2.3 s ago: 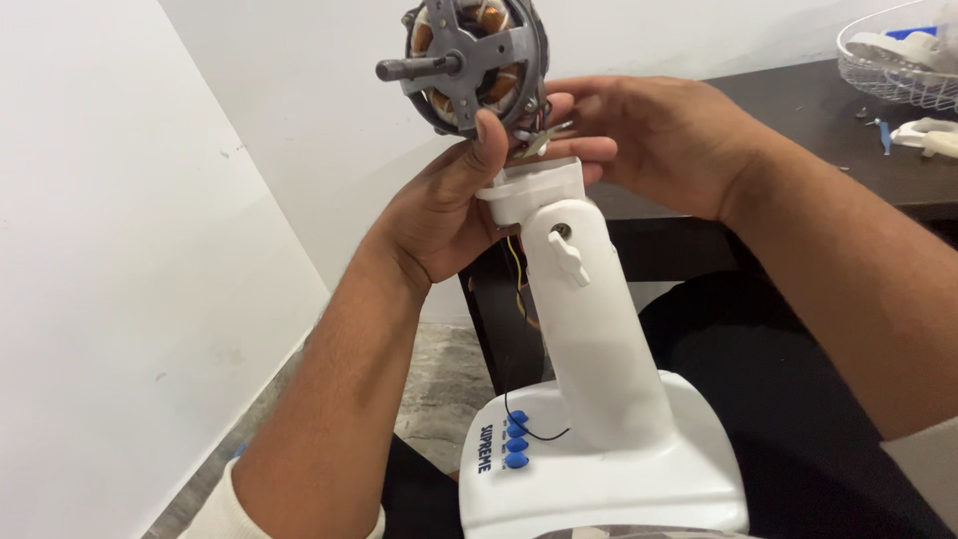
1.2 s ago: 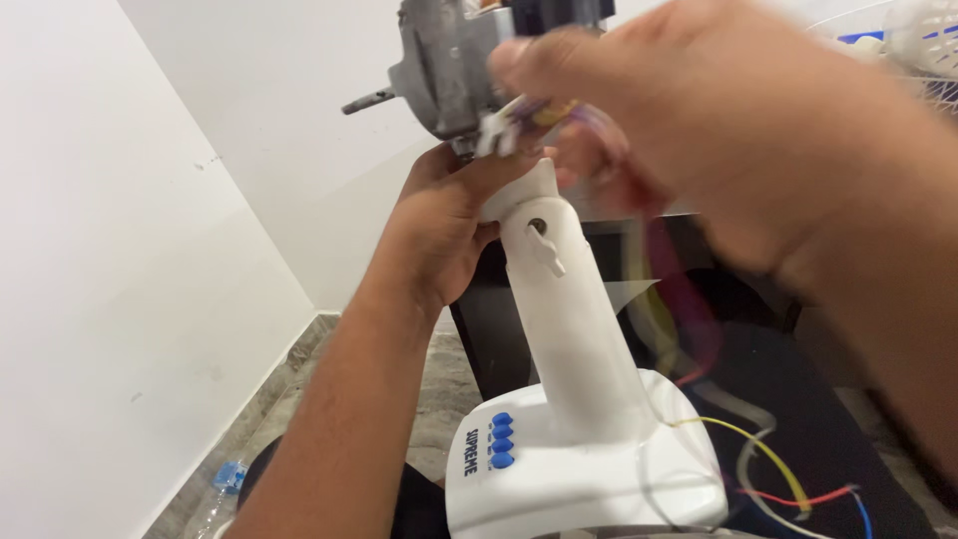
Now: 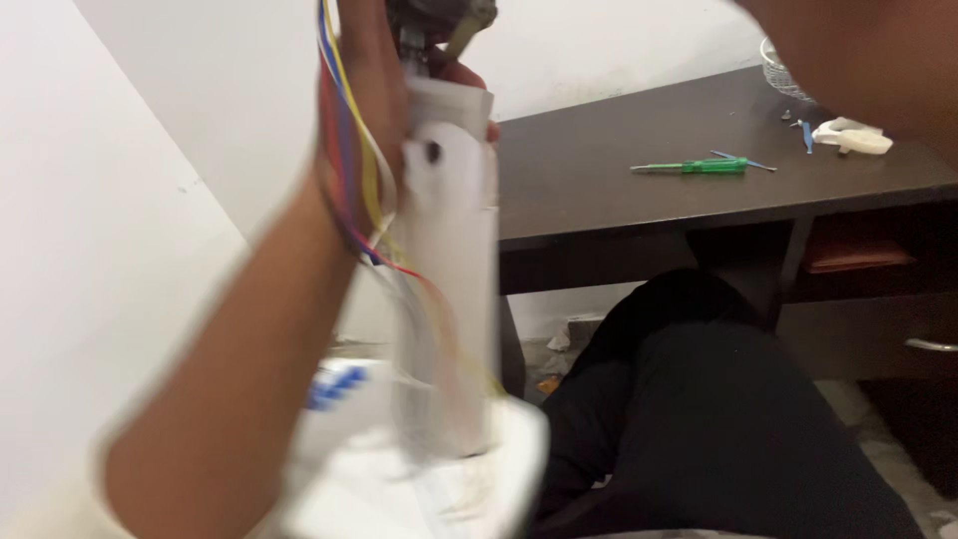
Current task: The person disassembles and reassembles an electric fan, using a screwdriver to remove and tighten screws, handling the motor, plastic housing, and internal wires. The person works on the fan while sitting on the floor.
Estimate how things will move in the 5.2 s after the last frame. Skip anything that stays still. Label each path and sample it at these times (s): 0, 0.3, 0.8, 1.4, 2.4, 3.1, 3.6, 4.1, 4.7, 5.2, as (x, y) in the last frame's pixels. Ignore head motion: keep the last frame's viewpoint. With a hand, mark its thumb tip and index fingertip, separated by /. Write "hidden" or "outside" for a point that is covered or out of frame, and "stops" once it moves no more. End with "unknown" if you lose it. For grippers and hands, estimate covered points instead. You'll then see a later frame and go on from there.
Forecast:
white table fan body with motor: (446, 255) (390, 466) outside outside (405, 458) (453, 276) (495, 207) (501, 162) (442, 226) (370, 255)
left hand: (391, 34)/(494, 134) (474, 124)/(515, 258) (561, 367)/(576, 499) (382, 417)/(387, 367) (517, 534)/(504, 510) (632, 394)/(606, 355) (646, 328)/(639, 322) (643, 293)/(627, 294) (588, 324)/(588, 319) (504, 341)/(513, 340)
right hand: (642, 122)/(653, 118) (629, 378)/(608, 214) outside/(614, 453) (613, 462)/(622, 470) (688, 389)/(675, 399) (799, 356)/(743, 392) (716, 392)/(729, 368) (707, 359)/(713, 352) (884, 133)/(896, 116) (859, 157)/(904, 130)

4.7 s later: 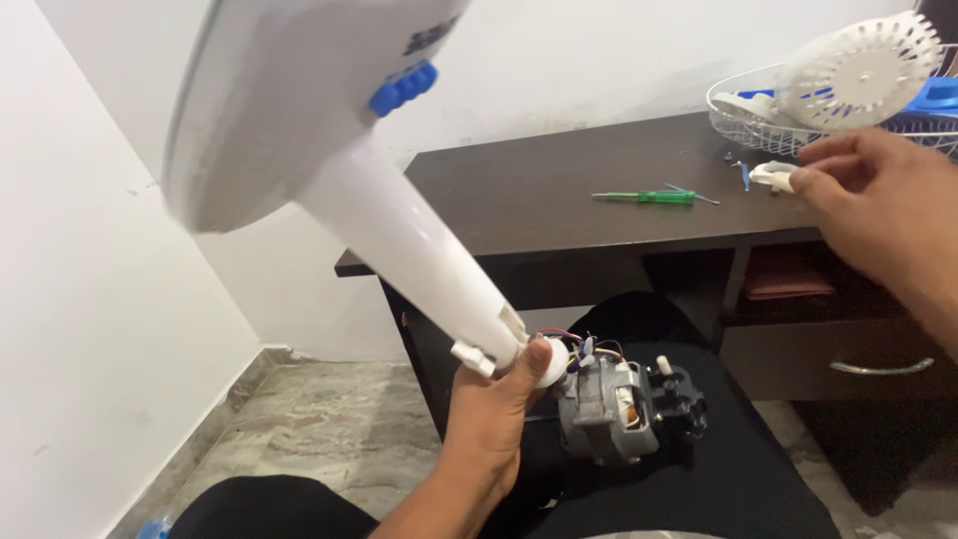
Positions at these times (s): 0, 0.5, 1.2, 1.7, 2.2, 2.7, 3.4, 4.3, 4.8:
white table fan body with motor: (401, 243) (326, 269) (348, 270) (354, 258) (409, 217) (479, 178) (360, 237) (394, 229) (391, 226)
white plastic crank disc: (784, 181) (793, 184) (802, 178) (790, 205) (629, 398) (670, 378) (575, 389) (594, 393) (597, 395)
left hand: (540, 344)/(542, 339) (458, 359)/(468, 359) (463, 352)/(476, 359) (464, 354)/(473, 356) (507, 324)/(511, 334) (554, 275)/(551, 291) (471, 334)/(480, 347) (496, 337)/(506, 345) (492, 335)/(501, 346)
right hand: (804, 178)/(814, 164) (787, 199)/(823, 177) (805, 181)/(851, 160) (779, 211)/(794, 191) (643, 421)/(629, 386) (669, 402)/(663, 374) (594, 431)/(602, 403) (601, 419)/(610, 396) (620, 416)/(602, 377)

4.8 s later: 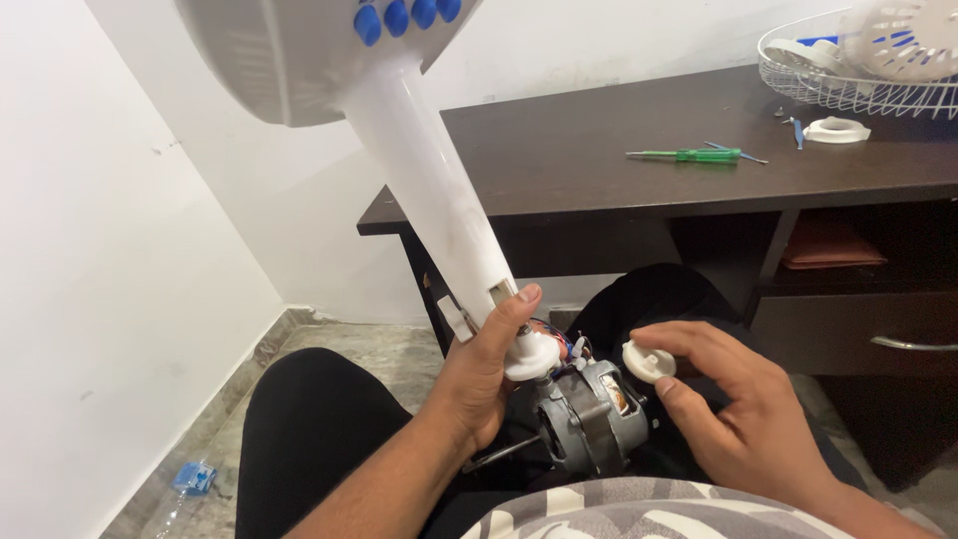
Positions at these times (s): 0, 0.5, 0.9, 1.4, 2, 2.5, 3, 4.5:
left hand: (528, 298)/(533, 311) (524, 293)/(533, 306) (531, 296)/(538, 310) (535, 300)/(540, 304) (540, 301)/(550, 321) (537, 300)/(546, 330) (537, 301)/(542, 319) (537, 300)/(541, 312)
right hand: (659, 384)/(640, 345) (644, 386)/(642, 365) (653, 375)/(650, 338) (644, 386)/(645, 354) (639, 389)/(647, 369) (637, 383)/(643, 368) (799, 133)/(804, 140) (705, 358)/(703, 369)

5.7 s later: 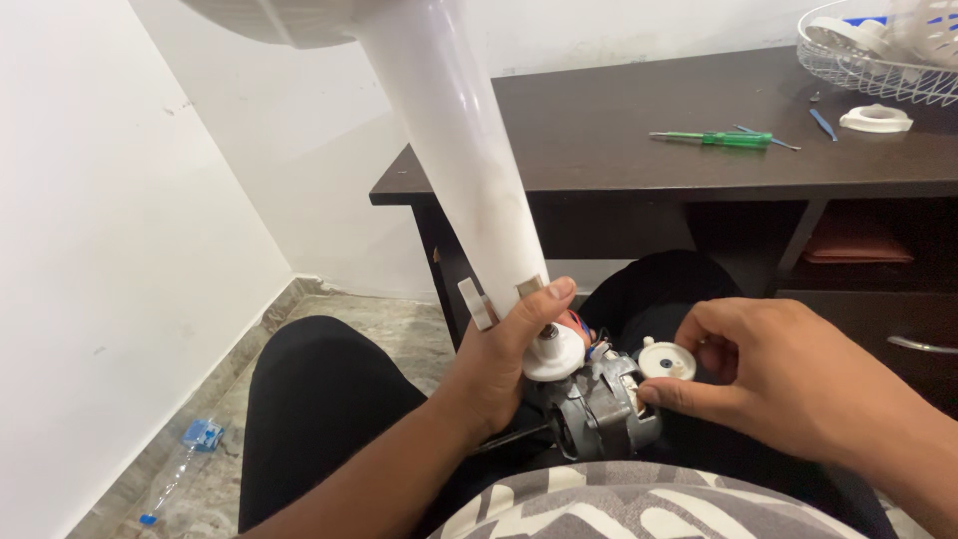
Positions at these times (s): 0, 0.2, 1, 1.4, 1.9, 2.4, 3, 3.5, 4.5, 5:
white table fan body with motor: (457, 150) (465, 152) (487, 155) (493, 151) (487, 167) (460, 147) (448, 144) (443, 145) (494, 145) (486, 141)
white plastic crank disc: (666, 362) (671, 368) (673, 366) (674, 371) (679, 377) (658, 389) (653, 379) (651, 378) (652, 389) (649, 381)
left hand: (561, 290)/(565, 299) (571, 297)/(576, 302) (587, 301)/(586, 313) (585, 300)/(590, 303) (594, 334)/(602, 338) (542, 308)/(549, 329) (541, 300)/(553, 326) (533, 291)/(550, 326) (569, 310)/(568, 341) (563, 299)/(562, 338)
right hand: (651, 399)/(704, 390) (654, 400)/(712, 388) (664, 392)/(674, 368) (662, 395)/(684, 373) (662, 411)/(703, 389) (645, 431)/(679, 398) (639, 419)/(650, 368) (625, 424)/(695, 396) (655, 414)/(677, 393) (702, 335)/(700, 335)

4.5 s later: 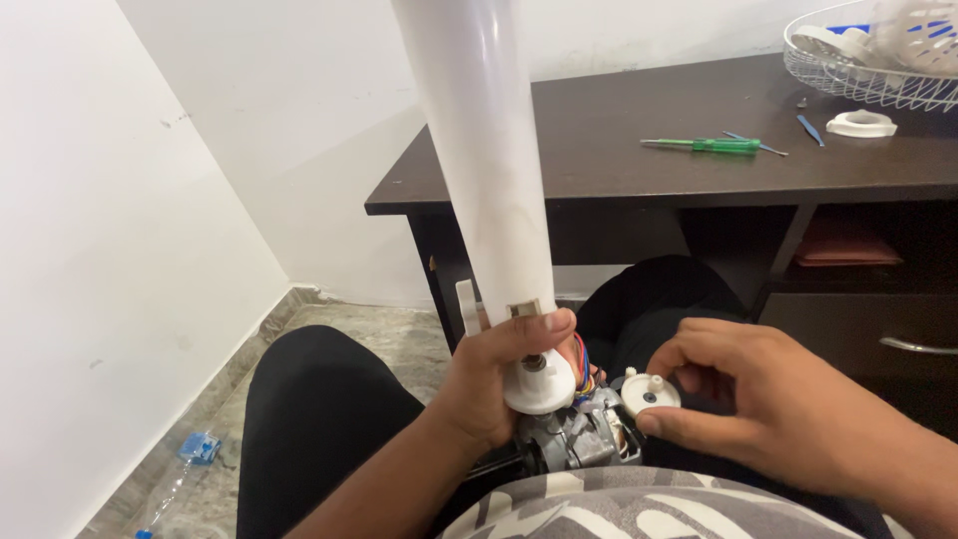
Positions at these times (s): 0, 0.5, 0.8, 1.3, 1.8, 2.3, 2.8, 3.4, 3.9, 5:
white table fan body with motor: (486, 157) (479, 153) (475, 159) (479, 159) (473, 162) (473, 162) (472, 162) (471, 163) (470, 164) (463, 166)
left hand: (564, 318)/(564, 349) (558, 308)/(558, 346) (557, 304)/(554, 348) (560, 304)/(553, 337) (551, 301)/(542, 337) (554, 302)/(542, 340) (552, 302)/(545, 338) (549, 301)/(537, 338) (549, 300)/(537, 337) (544, 301)/(545, 346)
right hand: (652, 420)/(674, 398) (698, 341)/(696, 341) (651, 375)/(652, 390) (627, 367)/(639, 386) (633, 362)/(640, 382) (638, 368)/(642, 379) (632, 369)/(639, 374) (638, 384)/(647, 385) (642, 380)/(636, 379) (630, 387)/(631, 381)

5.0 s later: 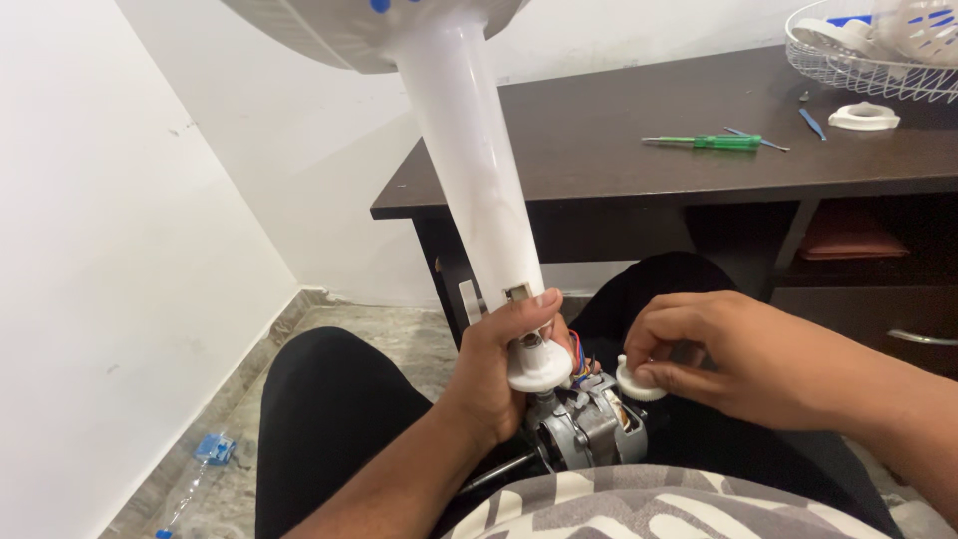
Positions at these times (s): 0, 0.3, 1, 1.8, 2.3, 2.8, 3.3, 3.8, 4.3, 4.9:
green screwdriver: (709, 142) (709, 142) (709, 142) (709, 142) (709, 142) (709, 142) (702, 138) (726, 264) (667, 296) (663, 301)
right hand: (634, 381)/(634, 375) (636, 384)/(633, 369) (667, 382)/(643, 364) (648, 410)/(660, 385) (647, 411)/(652, 377) (720, 273)/(726, 276) (710, 146)/(726, 129) (738, 243)/(728, 239) (682, 289)/(678, 267) (669, 298)/(676, 285)

